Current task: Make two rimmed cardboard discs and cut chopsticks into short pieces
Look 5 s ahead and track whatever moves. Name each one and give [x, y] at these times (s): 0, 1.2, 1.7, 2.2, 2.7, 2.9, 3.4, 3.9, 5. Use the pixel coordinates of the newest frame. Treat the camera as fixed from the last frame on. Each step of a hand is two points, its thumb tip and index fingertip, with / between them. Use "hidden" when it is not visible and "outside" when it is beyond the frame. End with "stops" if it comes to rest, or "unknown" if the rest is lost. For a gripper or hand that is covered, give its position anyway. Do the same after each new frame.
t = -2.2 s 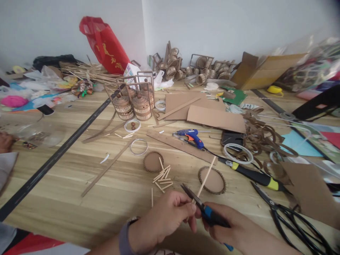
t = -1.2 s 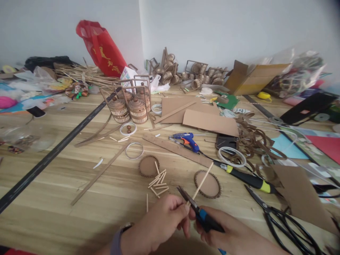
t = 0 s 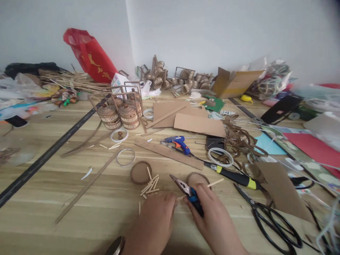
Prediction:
blue-handled pliers: [192, 193] [189, 199] [186, 193] [207, 203] [200, 212] [198, 211] [197, 211] [198, 212] [193, 210]
bare wooden chopstick: [205, 187] [195, 189] [179, 176] [174, 177] [188, 191] [188, 191] [190, 193] [190, 193] [187, 190]
bunch of short chopstick pieces: hidden hidden hidden [171, 189] [181, 203] [180, 204] [181, 205] [181, 205] [177, 202]
left hand: [170, 202]/[177, 209] [194, 206]/[187, 216] [186, 185]/[187, 196] [180, 186]/[179, 196] [190, 204]/[191, 217] [189, 206]/[191, 222] [190, 209]/[195, 225] [190, 208]/[193, 226] [182, 197]/[183, 214]
right hand: [188, 196]/[186, 193] [190, 208]/[178, 193] [181, 201]/[182, 179] [197, 211]/[195, 208] [200, 232]/[192, 227] [197, 232]/[189, 228] [199, 235]/[186, 226] [200, 234]/[191, 227] [192, 229]/[184, 220]

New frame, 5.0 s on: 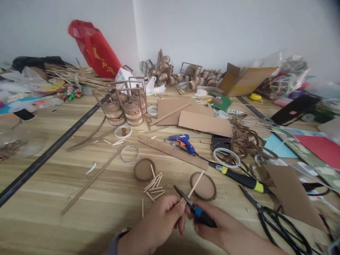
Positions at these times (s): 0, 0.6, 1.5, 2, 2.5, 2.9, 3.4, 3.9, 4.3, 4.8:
blue-handled pliers: [197, 211] [192, 191] [190, 196] [190, 196] [186, 198] [215, 218] [201, 214] stops
bare wooden chopstick: [192, 191] [184, 194] [183, 209] [184, 184] [183, 185] [178, 191] [193, 199] [193, 198] stops
bunch of short chopstick pieces: [182, 202] [181, 202] [180, 202] [176, 196] [174, 195] [173, 194] [185, 207] [184, 206] [185, 206] [184, 204]
left hand: [187, 198]/[187, 215] [172, 198]/[176, 205] [192, 201]/[184, 216] [188, 200]/[185, 208] [191, 194]/[191, 199] [183, 193]/[182, 203] [195, 212]/[195, 225] [195, 211]/[195, 228] [194, 209]/[192, 225] [191, 201]/[192, 219]
right hand: [196, 230]/[187, 221] [187, 192]/[186, 190] [186, 200]/[182, 195] [182, 202]/[182, 190] [181, 204]/[182, 186] [207, 228]/[203, 224] [199, 233]/[188, 228] [201, 235]/[189, 230] [200, 236]/[190, 227] [198, 232]/[188, 222]

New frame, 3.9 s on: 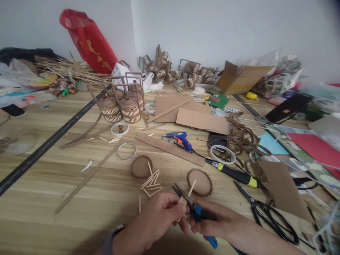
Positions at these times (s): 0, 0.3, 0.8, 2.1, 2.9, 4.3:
blue-handled pliers: [197, 209] [197, 210] [196, 208] [189, 190] [191, 196] [223, 225]
bare wooden chopstick: [190, 194] [190, 194] [189, 192] [180, 194] [184, 205] [198, 206]
bunch of short chopstick pieces: [181, 202] [182, 202] [181, 200] [177, 194] [180, 203] [193, 202]
left hand: [192, 207]/[192, 222] [191, 205]/[189, 220] [188, 197]/[188, 214] [172, 197]/[178, 199] [192, 203]/[187, 211] [205, 207]/[199, 219]
right hand: [197, 229]/[185, 225] [196, 231]/[187, 222] [194, 227]/[184, 217] [188, 193]/[185, 188] [196, 203]/[188, 202] [217, 234]/[213, 237]

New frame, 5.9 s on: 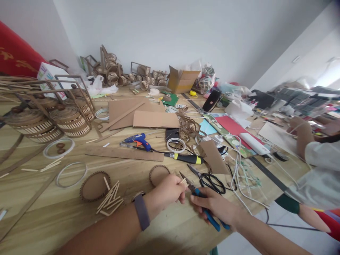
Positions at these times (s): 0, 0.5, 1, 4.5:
blue-handled pliers: [201, 198] [188, 181] [177, 181] hidden
bunch of short chopstick pieces: [183, 183] [173, 186] [127, 191] hidden
creased cardboard sheet: [156, 119] [156, 119] [156, 119] [138, 113]
left hand: [190, 184]/[184, 195] [177, 187]/[177, 200] [128, 192]/[127, 179] unknown
right hand: [187, 197]/[193, 202] [174, 185]/[179, 182] [165, 188]/[168, 187] [138, 120]/[137, 115]

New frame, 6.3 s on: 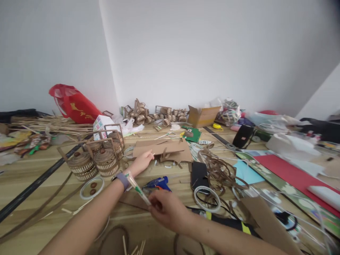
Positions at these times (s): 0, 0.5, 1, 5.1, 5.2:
creased cardboard sheet: [160, 150] [158, 155] [159, 159] [158, 161] [157, 164]
single wrapped chopstick packet: [139, 191] [149, 227] stops
bundle of wrapped chopsticks: [198, 151] [198, 151] [196, 151] [212, 158] [205, 165]
left hand: [156, 154]/[156, 152] [149, 164]/[147, 172] [147, 170]/[147, 177] [149, 170]/[148, 165] [148, 174]/[147, 169]
right hand: [152, 207]/[149, 206] [184, 167]/[184, 162] [196, 155]/[197, 151] [217, 166]/[236, 179] [208, 179]/[218, 190]

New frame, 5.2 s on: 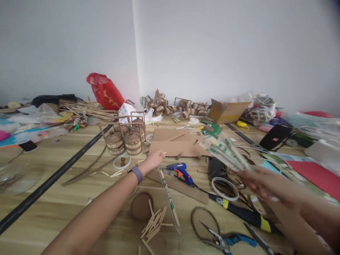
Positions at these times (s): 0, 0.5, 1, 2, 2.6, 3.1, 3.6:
bundle of wrapped chopsticks: [231, 156] [161, 178] [152, 189] stops
pair of wooden chopsticks: hidden hidden hidden [159, 210] [128, 213] [166, 249] [182, 235]
left hand: [169, 157]/[168, 153] [156, 242]/[161, 230] [146, 219]/[148, 229] [158, 208]/[165, 211] [116, 186]/[119, 188] [158, 203]/[155, 206] [163, 196]/[164, 196]
right hand: [232, 169]/[241, 181] [162, 193]/[165, 188] [159, 197]/[164, 197] unknown

